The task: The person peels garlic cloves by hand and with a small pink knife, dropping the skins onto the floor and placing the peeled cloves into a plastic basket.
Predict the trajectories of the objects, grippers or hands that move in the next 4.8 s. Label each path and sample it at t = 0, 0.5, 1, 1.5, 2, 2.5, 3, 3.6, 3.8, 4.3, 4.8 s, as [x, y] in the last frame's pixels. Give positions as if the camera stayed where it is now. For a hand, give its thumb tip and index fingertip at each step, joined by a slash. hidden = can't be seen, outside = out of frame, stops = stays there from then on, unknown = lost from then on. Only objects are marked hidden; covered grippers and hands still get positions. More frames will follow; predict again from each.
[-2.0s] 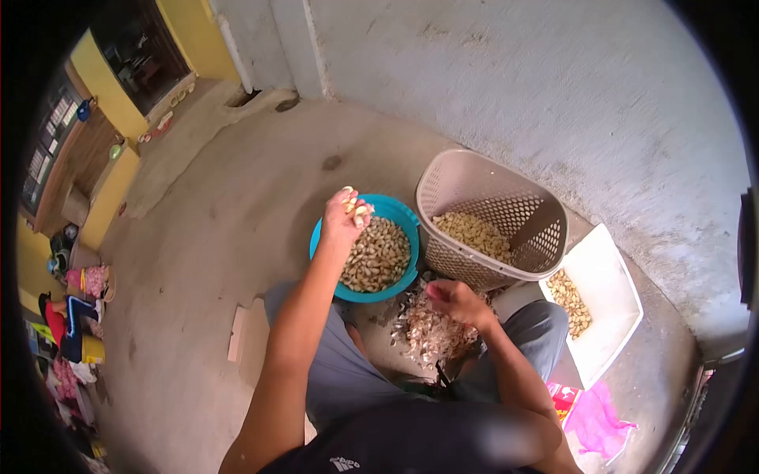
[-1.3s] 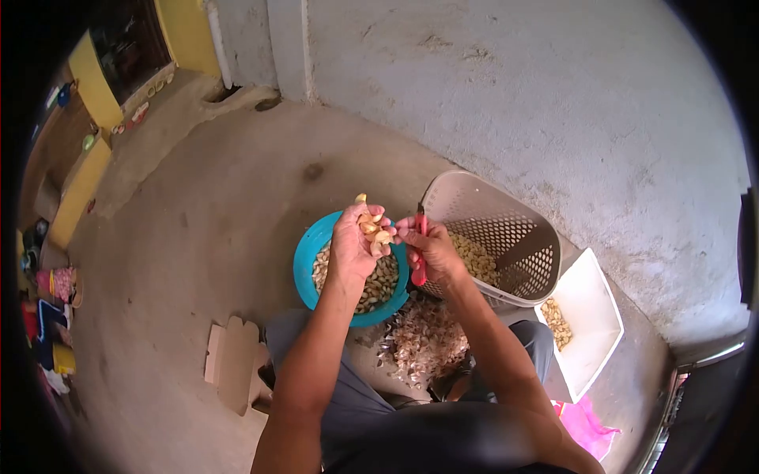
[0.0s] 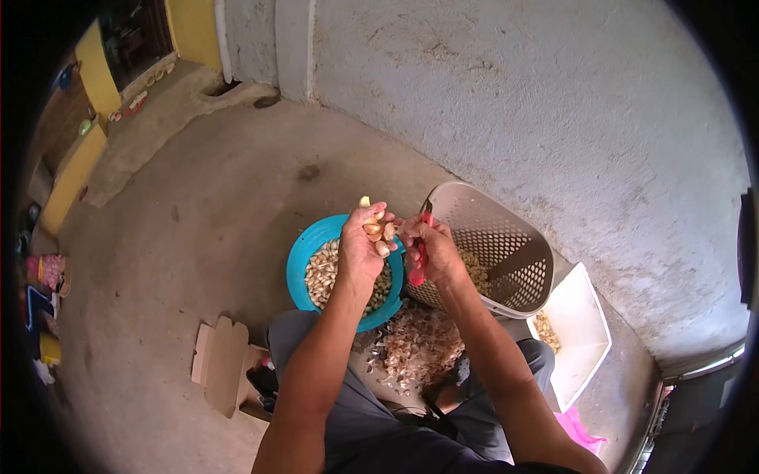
small pink utility knife: [421, 243] [428, 235] [448, 232] [436, 305] [477, 275] [481, 283] [446, 258] [441, 278] [443, 275] [454, 264] [473, 271]
handful of garlic cloves: [376, 228] [387, 237] [387, 239] [387, 240] [432, 272] [444, 283] [413, 270] [374, 250] [377, 251] [418, 284] [418, 279]
single garlic clove: hidden hidden hidden hidden hidden hidden hidden [417, 280] [418, 281] [439, 281] [454, 275]
left hand: [371, 205]/[381, 206] [387, 215]/[395, 218] [387, 215]/[395, 219] [387, 217]/[396, 220] [446, 255]/[447, 260] [448, 260]/[454, 267] [414, 247]/[419, 255] [372, 215]/[378, 217] [374, 211]/[388, 216] [434, 246]/[433, 245] [427, 244]/[436, 248]
right hand: [410, 227]/[411, 230] [415, 219]/[413, 221] [435, 217]/[433, 216] [435, 312]/[439, 315] [460, 271]/[459, 261] [463, 271]/[461, 274] [432, 251]/[429, 254] [421, 271]/[421, 274] [422, 273]/[423, 275] [440, 270]/[435, 267] [456, 261]/[450, 266]

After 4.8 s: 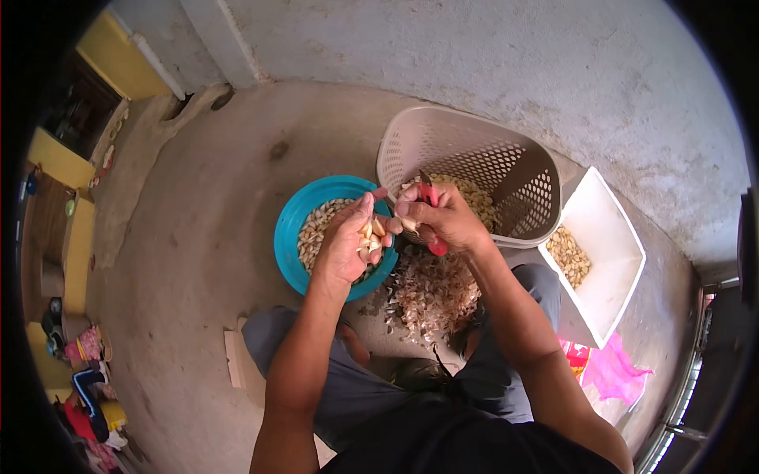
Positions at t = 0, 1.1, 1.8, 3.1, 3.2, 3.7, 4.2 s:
small pink utility knife: [432, 211] [452, 261] [469, 236] [460, 235] [460, 232] [450, 257] [453, 238]
handful of garlic cloves: [371, 237] [381, 237] [422, 268] [419, 264] [420, 266] [414, 266] [414, 273]
single garlic clove: [408, 223] hidden [444, 233] [432, 236] stops
left hand: [366, 194]/[386, 194] [386, 202]/[396, 215] [439, 234]/[442, 243] [428, 238]/[429, 242] [429, 239]/[431, 243] [422, 235]/[421, 243] [428, 240]/[431, 245]
right hand: [403, 205]/[401, 213] [451, 264]/[442, 243] [442, 234]/[444, 231] [438, 241]/[437, 236] [437, 239]/[436, 232] [432, 234]/[429, 235] [438, 240]/[446, 235]

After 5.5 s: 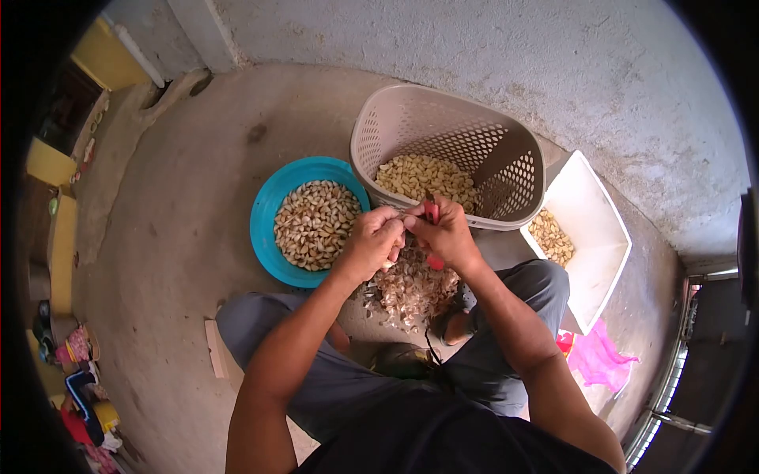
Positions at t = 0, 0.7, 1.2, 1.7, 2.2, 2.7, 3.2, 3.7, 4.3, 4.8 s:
small pink utility knife: [433, 226] [428, 239] [444, 223] [445, 219] [438, 232] [406, 248] [413, 248] [411, 241] [450, 214] [428, 211]
handful of garlic cloves: [389, 258] [390, 262] [382, 266] [386, 259] [390, 251] [375, 228] [366, 229] [371, 217] [393, 241] [387, 239]
single garlic clove: [402, 216] [403, 221] [414, 216] [423, 223] [411, 207] hidden hidden hidden hidden hidden
single garlic clove: hidden hidden hidden hidden hidden [373, 239] [380, 246] [374, 230] [413, 215] [406, 211]
left hand: [400, 226]/[405, 231] [400, 222]/[402, 234] [412, 240]/[416, 234] [412, 245]/[416, 238] [411, 223]/[415, 208] [378, 207]/[391, 208] [362, 202]/[372, 207] [365, 198]/[373, 204] [405, 210]/[413, 217] [399, 209]/[405, 215]
right hand: [406, 221]/[413, 221] [410, 214]/[412, 218] [420, 211]/[418, 212] [421, 213]/[422, 210] [421, 206]/[415, 205] [379, 240]/[377, 236] [389, 244]/[385, 240] [385, 231]/[381, 226] [428, 213]/[427, 196] [415, 219]/[420, 209]

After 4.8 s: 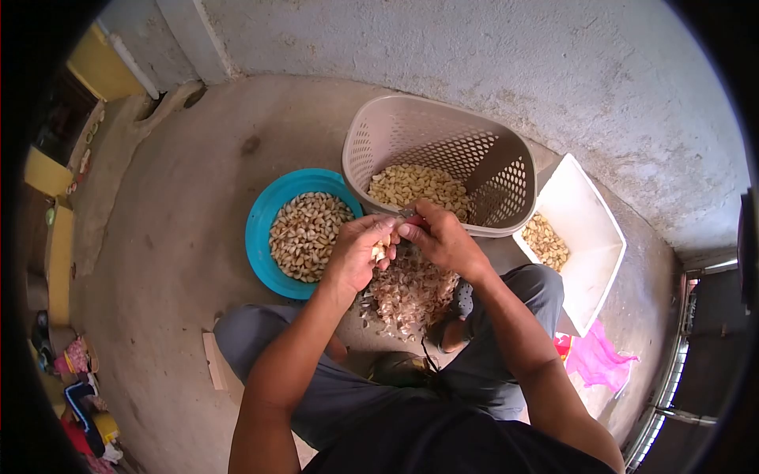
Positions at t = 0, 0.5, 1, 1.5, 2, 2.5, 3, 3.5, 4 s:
small pink utility knife: [419, 222] [419, 224] [412, 242] [421, 235] [425, 239] [428, 239] [416, 227] [409, 228] hidden
handful of garlic cloves: [379, 250] [380, 253] [370, 244] [374, 252] [377, 252] [372, 249] [378, 254] [375, 254] [373, 264]
single garlic clove: [397, 222] [401, 223] [384, 220] [393, 225] [394, 221] [391, 223] [400, 230] [395, 233] [390, 240]
left hand: [390, 220]/[396, 226] [392, 223]/[397, 228] [375, 214]/[379, 219] [383, 219]/[385, 224] [385, 217]/[390, 223] [383, 217]/[390, 220] [392, 228]/[401, 229] [389, 227]/[396, 230] [380, 239]/[387, 234]
right hand: [407, 229]/[411, 219] [410, 229]/[420, 226] [399, 256]/[401, 242] [409, 246]/[406, 221] [399, 224]/[397, 224] [412, 225]/[410, 216] [399, 240]/[415, 229] [394, 241]/[411, 234] [389, 245]/[404, 240]

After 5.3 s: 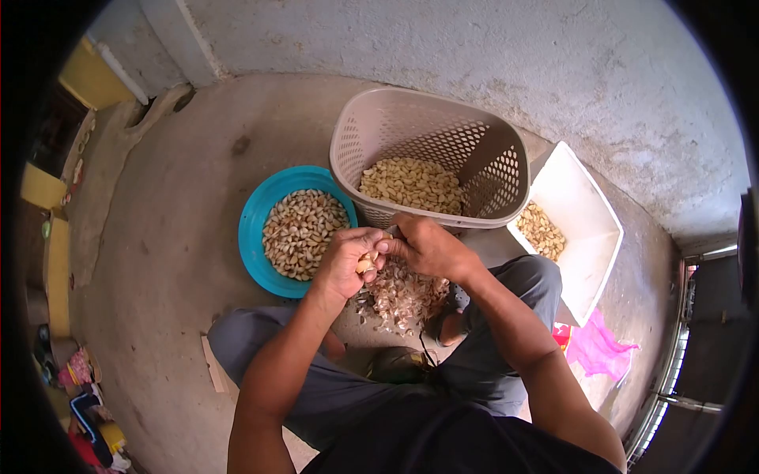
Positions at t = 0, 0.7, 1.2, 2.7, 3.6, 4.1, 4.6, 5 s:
small pink utility knife: [396, 231] hidden hidden [419, 242] [429, 230] [421, 238] [412, 247] [412, 243]
single garlic clove: hidden hidden hidden [386, 235] [397, 218] [389, 232] [381, 228] [376, 223]
left hand: [374, 229]/[382, 238] [371, 235]/[379, 237] [369, 224]/[380, 232] [380, 239]/[382, 246] [396, 245]/[395, 245] [385, 235]/[388, 237] [372, 227]/[375, 232] [369, 223]/[374, 224]
right hand: [380, 247]/[398, 236] [381, 249]/[397, 239] [376, 265]/[385, 237] [391, 235]/[393, 234] [401, 221]/[401, 216] [419, 245]/[399, 230] [389, 227]/[385, 226] [385, 229]/[385, 224]

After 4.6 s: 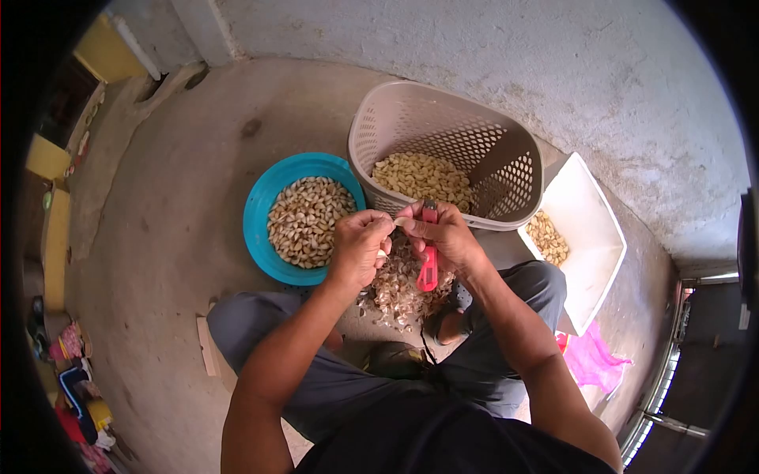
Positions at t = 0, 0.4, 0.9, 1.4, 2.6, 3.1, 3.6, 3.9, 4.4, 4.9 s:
right hand: [407, 221]/[402, 220] [404, 222]/[403, 218] [405, 225]/[406, 218] [406, 228]/[401, 218] [421, 256]/[422, 237] [407, 233]/[409, 223] [411, 224]/[417, 225] [404, 219]/[407, 222] [399, 218]/[397, 219] [410, 206]/[408, 215]

